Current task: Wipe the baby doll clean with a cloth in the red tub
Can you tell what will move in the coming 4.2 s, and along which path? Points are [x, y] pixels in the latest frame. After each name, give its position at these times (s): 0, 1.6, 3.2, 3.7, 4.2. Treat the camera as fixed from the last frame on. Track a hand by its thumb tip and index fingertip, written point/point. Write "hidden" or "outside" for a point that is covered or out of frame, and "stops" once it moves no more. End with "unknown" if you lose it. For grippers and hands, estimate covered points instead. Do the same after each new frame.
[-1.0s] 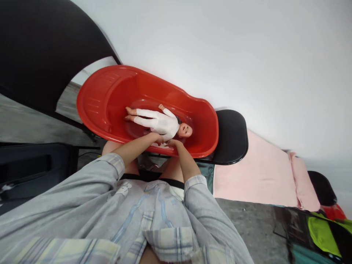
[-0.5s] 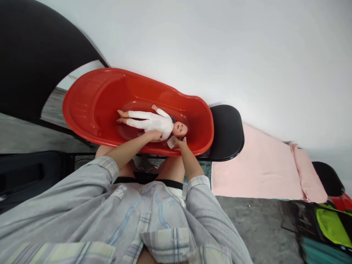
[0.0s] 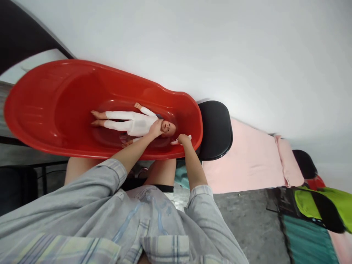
small white cloth: [180, 140] [177, 128] [176, 137] [168, 141] [160, 145]
right hand: [176, 139]/[178, 138] [173, 134]/[175, 125] [175, 139]/[173, 137] unknown

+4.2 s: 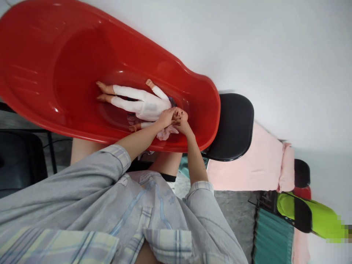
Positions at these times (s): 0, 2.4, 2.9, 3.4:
small white cloth: [167, 132] [168, 109] [162, 125] hidden
left hand: [174, 120]/[178, 109] [169, 113]/[169, 107] [164, 128]/[165, 127] unknown
right hand: [174, 127]/[171, 126] [167, 122]/[176, 106] stops

